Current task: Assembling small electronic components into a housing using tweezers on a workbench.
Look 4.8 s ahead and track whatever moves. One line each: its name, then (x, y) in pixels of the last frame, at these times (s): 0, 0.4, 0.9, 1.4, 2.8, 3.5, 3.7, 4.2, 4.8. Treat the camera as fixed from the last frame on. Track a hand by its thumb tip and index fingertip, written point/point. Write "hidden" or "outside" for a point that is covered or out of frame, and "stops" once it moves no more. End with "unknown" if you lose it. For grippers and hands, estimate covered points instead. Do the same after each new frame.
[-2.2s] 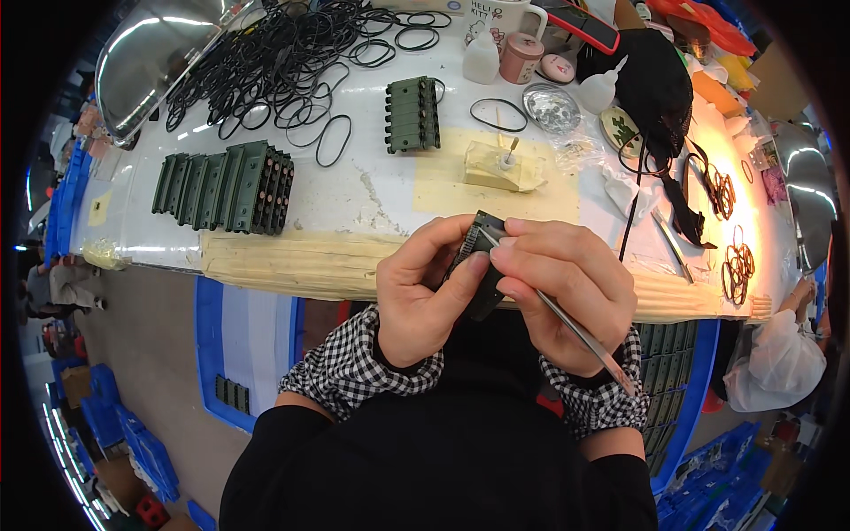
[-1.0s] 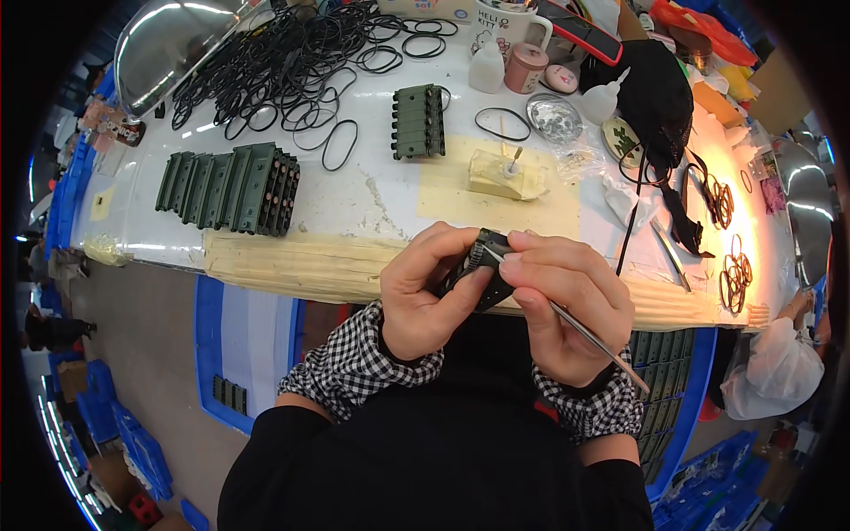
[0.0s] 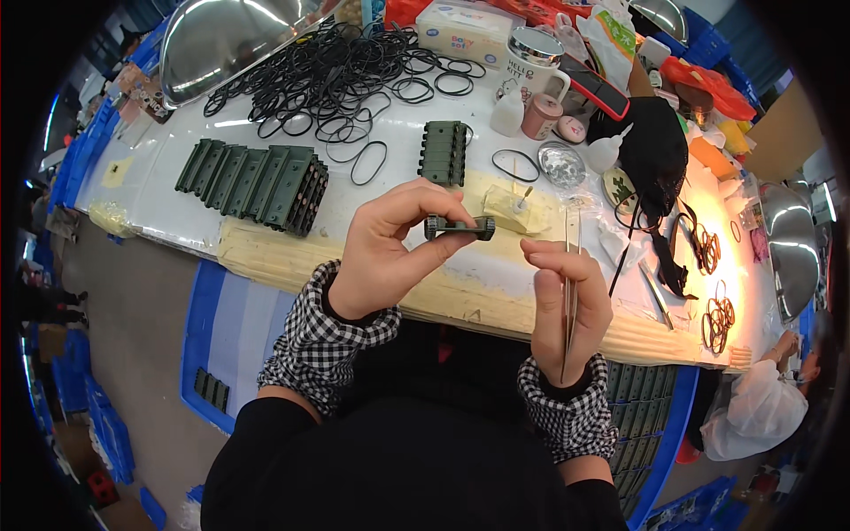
metal tweezers: (570, 289) (558, 309) (561, 308) (487, 316) (557, 272) (732, 336) (737, 305) (738, 308) (582, 314)
green toy tank chassis: (460, 228) (472, 252) (501, 273) (471, 271) (262, 173) stops
green toy tank chassis: (444, 151) (444, 151) (444, 151) (444, 151) (444, 151) (375, 161) (377, 209) (382, 239) (485, 270)
black rubber track loop: hidden hidden hidden hidden hidden hidden hidden (729, 309) (549, 280)
left hand: (464, 239)/(464, 228) (472, 267)/(478, 250) (480, 293)/(469, 244) (423, 257)/(448, 234) (440, 161)/(403, 153) (346, 153)/(380, 131) (352, 185)/(398, 163) (389, 216)/(417, 190) (516, 289)/(521, 246)
right hand: (537, 269)/(537, 258) (509, 280)/(522, 271) (506, 280)/(540, 291) (460, 309)/(469, 316) (491, 277)/(535, 276) (731, 328)/(733, 325) (734, 306)/(736, 309) (740, 306)/(745, 298) (568, 259)/(572, 243)

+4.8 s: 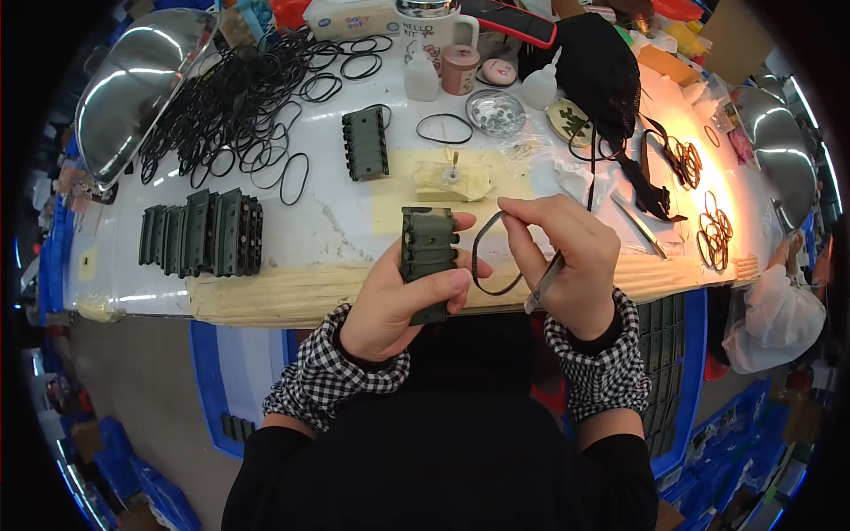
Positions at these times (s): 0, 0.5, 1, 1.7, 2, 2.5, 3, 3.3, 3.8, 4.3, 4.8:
metal tweezers: (546, 280) (568, 267) (531, 279) (530, 252) (534, 244) (539, 247) (536, 273) (534, 306) (526, 292) (549, 281) (511, 269)
green toy tank chassis: (429, 259) (391, 252) (391, 245) (371, 251) (371, 253) (374, 253) (392, 252) (363, 241) (384, 247) (407, 274) (423, 272)
black rubber track loop: (498, 252) (475, 246) (460, 257) (438, 258) (437, 257) (440, 262) (447, 298) (469, 214) (452, 256) (478, 270) (445, 266)
left hand: (462, 275)/(463, 220) (435, 283)/(424, 211) (431, 268)/(427, 210) (387, 230)/(408, 196) (387, 228)/(408, 197) (389, 234)/(410, 201) (415, 246)/(425, 210) (405, 258)/(397, 196) (426, 274)/(417, 208) (408, 240)/(443, 226) (433, 262)/(437, 237)
right hand: (515, 222)/(514, 204) (510, 223)/(507, 207) (481, 248)/(469, 227) (475, 250)/(468, 262) (476, 243)/(461, 255) (476, 243)/(456, 256) (479, 302)/(452, 292) (472, 260)/(468, 240) (472, 276)/(468, 257) (487, 237)/(495, 230) (459, 242)/(465, 243)

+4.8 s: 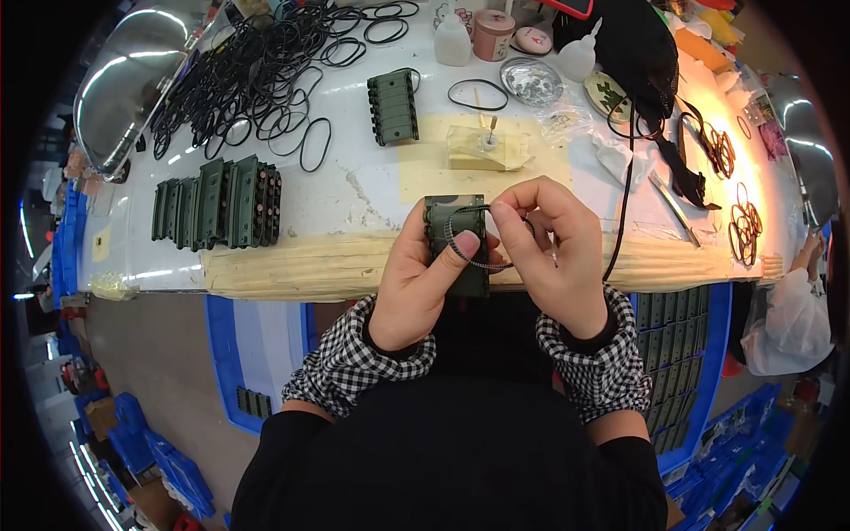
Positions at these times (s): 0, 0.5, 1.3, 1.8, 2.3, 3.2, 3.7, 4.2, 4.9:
metal tweezers: (551, 246) (543, 267) (513, 280) (542, 263) (489, 306) (512, 283) (535, 258) (526, 338) (534, 314)
green toy tank chassis: (457, 243) (451, 241) (452, 243) (453, 242) (441, 237) (427, 231) (450, 241) (430, 259) (434, 247)
black rubber track loop: (481, 238) (469, 233) (464, 241) (464, 234) (459, 243) (441, 232) (477, 242) (465, 258) (439, 254)
left hand: (468, 233)/(472, 207) (455, 228)/(463, 204) (454, 227)/(461, 199) (445, 221)/(460, 202) (446, 235)/(451, 207) (415, 211)/(427, 194) (464, 237)/(459, 210) (446, 244)/(449, 211) (430, 246)/(458, 215)
right hand: (497, 212)/(503, 214) (489, 224)/(484, 199) (486, 226)/(484, 211) (486, 226)/(481, 206) (479, 235)/(475, 214) (467, 237)/(464, 218) (479, 231)/(484, 243) (476, 279)/(482, 288) (472, 251)/(476, 231)

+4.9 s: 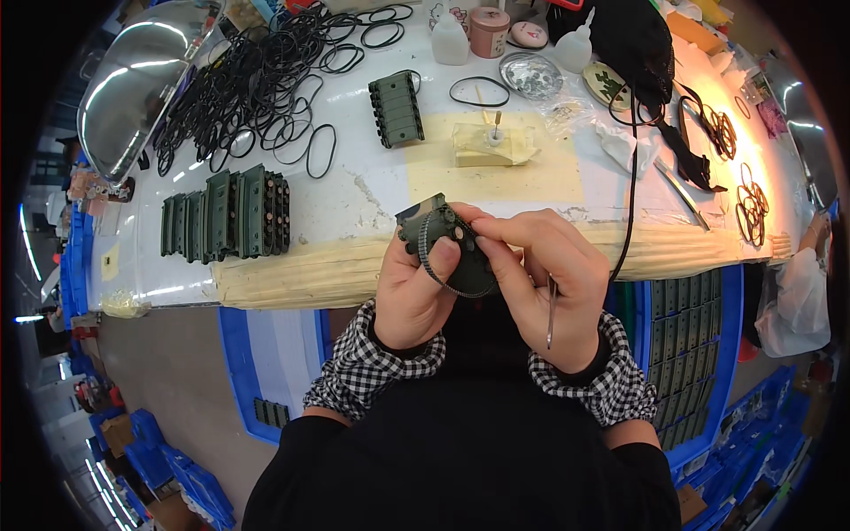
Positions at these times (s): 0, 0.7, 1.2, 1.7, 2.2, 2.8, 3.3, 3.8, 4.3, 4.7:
metal tweezers: (551, 305) (558, 272) (537, 320) (548, 318) (559, 287) (546, 325) (523, 332) (518, 339) (543, 320) (537, 325)
green toy tank chassis: (448, 244) (447, 251) (417, 227) (425, 232) (443, 261) (418, 242) (435, 246) (437, 250) (443, 257) (446, 254)
black rubber track loop: (453, 251) (485, 247) (434, 234) (450, 241) (472, 248) (448, 250) (441, 253) (440, 255) (447, 257) (451, 254)
left hand: (444, 244)/(470, 211) (456, 242)/(470, 214) (431, 230)/(441, 199) (450, 246)/(450, 206) (455, 241)/(460, 214) (452, 248)/(456, 216) (438, 255)/(458, 207) (430, 248)/(455, 208) (433, 249)/(460, 214) (436, 243)/(462, 210)
right hand: (486, 246)/(489, 226) (499, 249)/(483, 248) (471, 261)/(476, 244) (470, 268)/(482, 253) (489, 263)/(497, 269) (475, 277)/(484, 264) (483, 256)/(474, 229) (488, 269)/(472, 231) (490, 276)/(481, 243) (492, 270)/(480, 240)

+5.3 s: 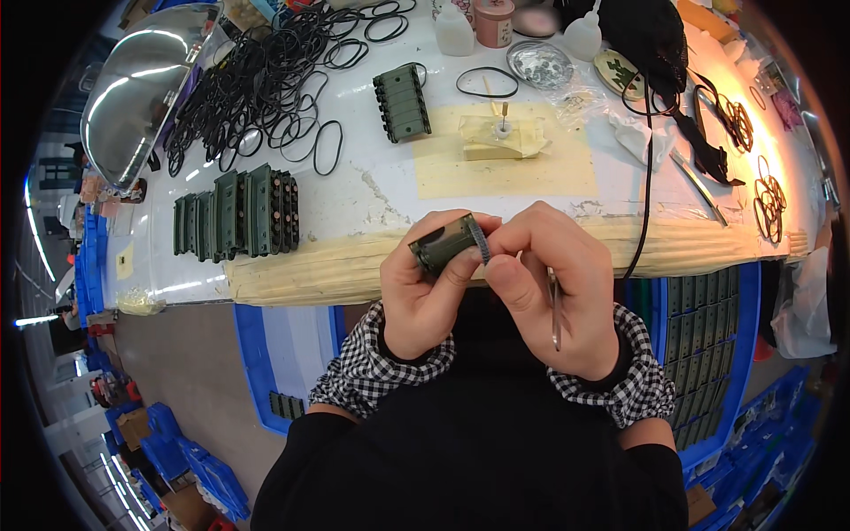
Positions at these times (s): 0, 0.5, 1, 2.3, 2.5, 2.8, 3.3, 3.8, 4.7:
metal tweezers: (554, 305) (503, 317) (463, 350) (533, 363) (529, 371) (530, 377) (551, 350) (532, 351) (559, 326)
green toy tank chassis: (446, 246) (432, 230) (433, 245) (436, 249) (433, 251) (431, 253) (436, 252) (434, 244) (429, 229)
black rubber track loop: (478, 239) (456, 225) (443, 244) (443, 246) (441, 248) (439, 252) (443, 252) (448, 241) (439, 227)
left hand: (477, 253)/(478, 222) (441, 233)/(462, 205) (411, 226)/(448, 231) (392, 206)/(428, 210) (388, 214)/(426, 215) (392, 221)/(425, 220) (395, 215)/(429, 215) (394, 206)/(429, 203) (378, 193)/(408, 183)
right hand: (485, 266)/(495, 262) (468, 262)/(486, 267) (452, 284)/(477, 293) (499, 311)/(482, 295) (507, 316)/(482, 300) (506, 319)/(481, 302) (494, 311)/(497, 299) (505, 301)/(501, 290) (491, 290)/(494, 274)

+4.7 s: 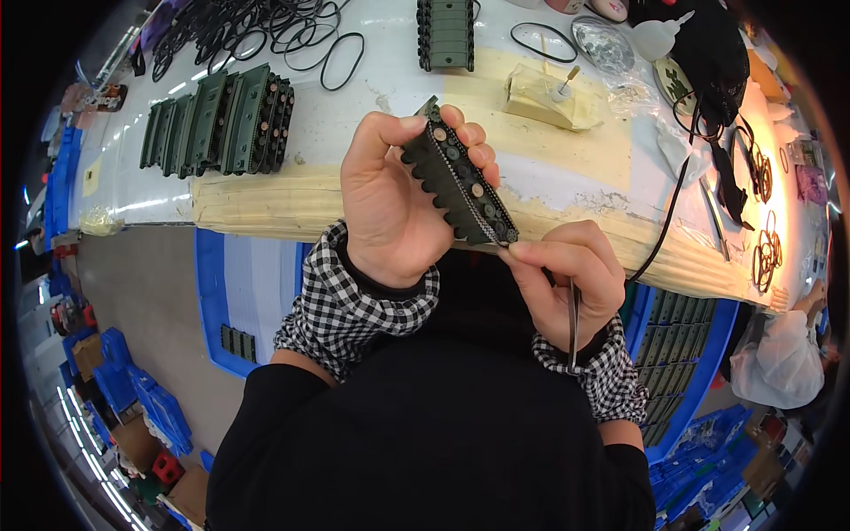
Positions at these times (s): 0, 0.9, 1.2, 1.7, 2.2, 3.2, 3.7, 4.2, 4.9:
metal tweezers: (574, 319) (577, 296) (566, 314) (550, 300) (549, 304) (575, 292) (583, 278) (593, 266) (573, 270)
green toy tank chassis: (458, 177) (451, 180) (453, 183) (458, 190) (470, 188) (443, 189) (464, 201) (460, 213) (452, 200)
black rubber track loop: (469, 178) (463, 179) (463, 181) (470, 188) (483, 186) (478, 196) (501, 198) (495, 210) (483, 198)
left hand: (406, 120)/(445, 117) (395, 124)/(440, 123) (386, 130)/(435, 125) (414, 153)/(450, 153) (437, 149)/(484, 157) (471, 203)/(469, 185) (496, 216)/(482, 196) (487, 225)/(473, 208) (469, 206)/(473, 198)
right hand: (505, 261)/(517, 246) (496, 257)/(519, 227) (490, 263)/(512, 227) (485, 256)/(508, 217) (490, 250)/(513, 224) (515, 231)/(530, 211) (505, 216)/(517, 200) (500, 222)/(508, 213) (494, 214)/(503, 205)

